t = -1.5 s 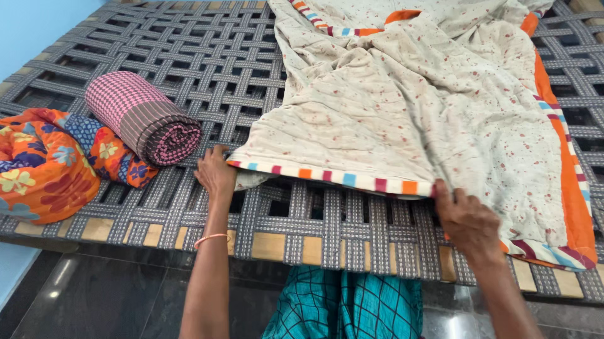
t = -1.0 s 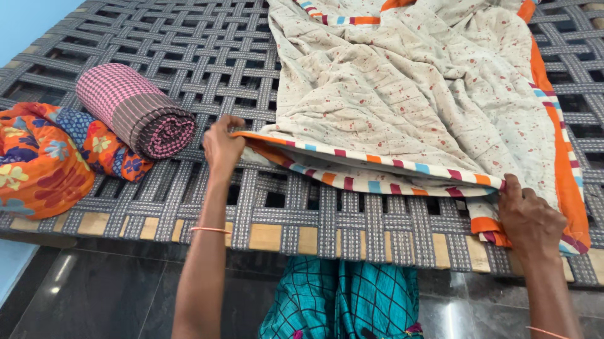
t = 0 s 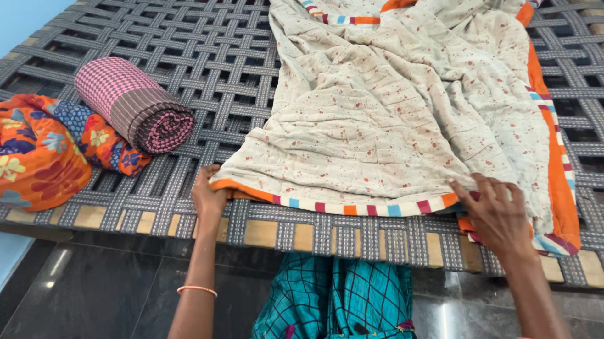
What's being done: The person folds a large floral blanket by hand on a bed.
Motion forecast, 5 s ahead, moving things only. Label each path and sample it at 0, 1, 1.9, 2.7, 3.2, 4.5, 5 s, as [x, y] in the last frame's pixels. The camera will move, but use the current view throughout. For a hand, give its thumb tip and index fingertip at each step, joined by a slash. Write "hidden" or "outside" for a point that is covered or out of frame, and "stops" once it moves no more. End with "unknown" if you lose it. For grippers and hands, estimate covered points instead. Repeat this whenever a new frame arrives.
cream floral blanket with orange striped border: [408, 108] [396, 115] [406, 120] [404, 110] [401, 105] [408, 115] [405, 114]
left hand: [224, 186]/[216, 169] [178, 185]/[180, 176] [315, 227]/[313, 211] [257, 108]/[261, 126] [273, 70]/[265, 68] [277, 98]/[262, 88] [280, 60]/[266, 53]
right hand: [475, 202]/[454, 177] [461, 227]/[455, 217] [371, 208]/[375, 193] [296, 210]/[319, 204] [291, 222]/[311, 206] [307, 147]/[303, 142] [285, 187]/[284, 163]

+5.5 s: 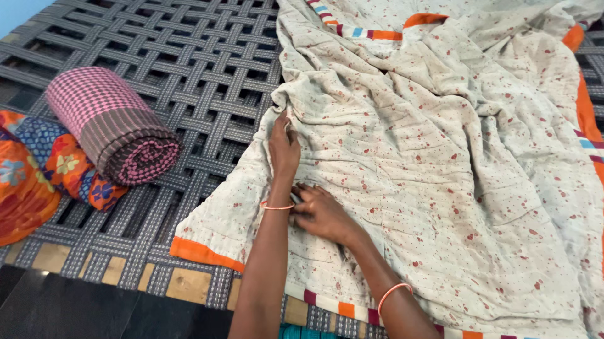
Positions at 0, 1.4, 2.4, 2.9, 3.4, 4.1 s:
cream floral blanket with orange striped border: [429, 155] [425, 151] [424, 150] [422, 148] [418, 148] [417, 147]
left hand: [291, 132]/[285, 112] [338, 149]/[313, 121] [338, 147]/[316, 124] [385, 183]/[391, 167] [382, 183]/[387, 165] [300, 138]/[284, 126]
right hand: [294, 222]/[295, 212] [356, 123]/[376, 103] [458, 121]/[457, 122] [435, 125]/[449, 115] [435, 113]/[447, 101] [422, 142]/[425, 144]

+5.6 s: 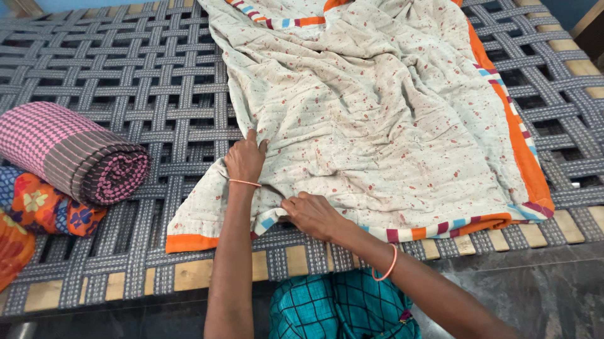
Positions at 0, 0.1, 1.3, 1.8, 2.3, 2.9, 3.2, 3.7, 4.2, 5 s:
cream floral blanket with orange striped border: [363, 113] [363, 113] [349, 132] [343, 130] [339, 133] [336, 139] [326, 147] [329, 143] [319, 140] [327, 142]
left hand: [267, 142]/[252, 139] [265, 144]/[249, 141] [169, 182]/[152, 171] [182, 168]/[170, 166] [356, 162]/[341, 142] [445, 200]/[439, 176] [455, 187]/[433, 176] [451, 202]/[437, 175] [448, 191]/[447, 188] [417, 162]/[392, 131]
right hand: [288, 217]/[283, 205] [282, 221]/[286, 213] [237, 229]/[225, 200] [338, 142]/[342, 120] [385, 123]/[394, 109] [480, 121]/[493, 117] [496, 138]/[505, 144] [523, 150]/[535, 152] [520, 154]/[529, 157] [536, 162]/[542, 167]

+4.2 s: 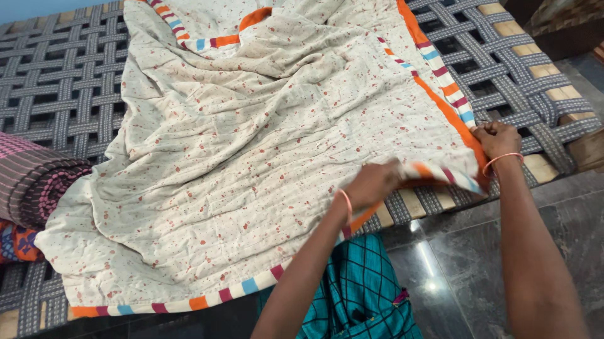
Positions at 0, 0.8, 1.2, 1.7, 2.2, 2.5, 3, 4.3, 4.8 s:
cream floral blanket with orange striped border: [274, 141] [280, 143] [280, 138] [283, 135] [285, 137] [292, 140] [300, 129] [285, 134] [283, 131]
left hand: [399, 178]/[399, 174] [366, 153]/[338, 125] [362, 158]/[344, 127] [388, 184]/[385, 145] [402, 204]/[398, 168] [401, 194]/[382, 159] [386, 161]/[372, 152] [381, 194]/[373, 195] [374, 180]/[373, 191]
right hand: [471, 128]/[481, 129] [485, 135]/[492, 139] [493, 131]/[505, 135] [399, 131]/[409, 125] [512, 144]/[516, 149] [411, 136]/[424, 117] [425, 111]/[440, 100] [445, 137]/[462, 137] [416, 115]/[428, 107]

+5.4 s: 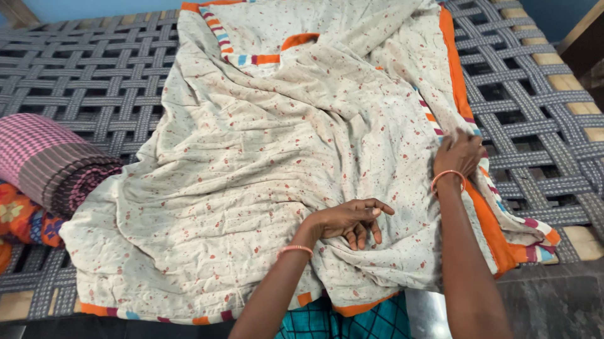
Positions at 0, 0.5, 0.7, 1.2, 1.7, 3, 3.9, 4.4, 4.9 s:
cream floral blanket with orange striped border: [307, 155] [306, 156] [304, 156] [296, 150] [293, 146] [299, 144] [307, 153] [320, 153] [323, 157]
left hand: [379, 210]/[391, 211] [417, 151]/[417, 145] [434, 147]/[433, 138] [444, 145]/[424, 135] [434, 135]/[425, 132] [444, 125]/[436, 123] [468, 150]/[476, 136] [393, 155]/[389, 134] [241, 144]/[220, 134]
right hand: [448, 137]/[458, 132] [493, 141]/[493, 137] [475, 141]/[489, 135] [518, 138]/[516, 139] [497, 139]/[501, 135] [446, 155]/[453, 166] [463, 159]/[480, 135] [473, 144]/[489, 134] [475, 151]/[486, 149]

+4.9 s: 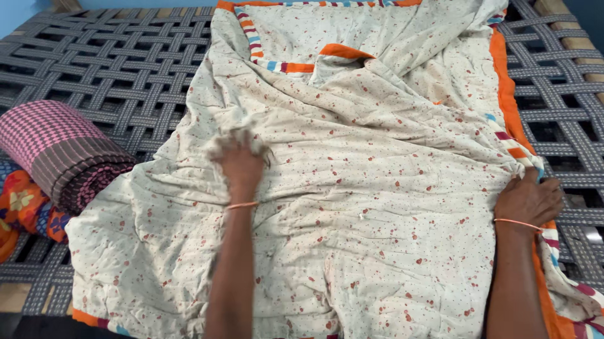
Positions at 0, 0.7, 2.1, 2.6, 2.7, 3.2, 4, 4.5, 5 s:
cream floral blanket with orange striped border: [349, 169] [340, 169] [332, 168] [336, 159] [333, 158] [334, 142] [334, 148] [340, 151] [331, 151]
left hand: [265, 147]/[246, 135] [200, 169]/[183, 172] [291, 93]/[288, 84] [342, 85]/[318, 58] [331, 87]/[325, 82] [274, 13]/[272, 15] [343, 47]/[339, 36] [312, 87]/[310, 70] [314, 30]/[315, 25]
right hand: [516, 181]/[529, 180] [508, 181]/[508, 161] [475, 161]/[490, 151] [490, 174]/[513, 165] [492, 176]/[512, 166] [500, 185]/[504, 172] [502, 192]/[508, 178] [501, 190]/[516, 176] [459, 168]/[462, 165]

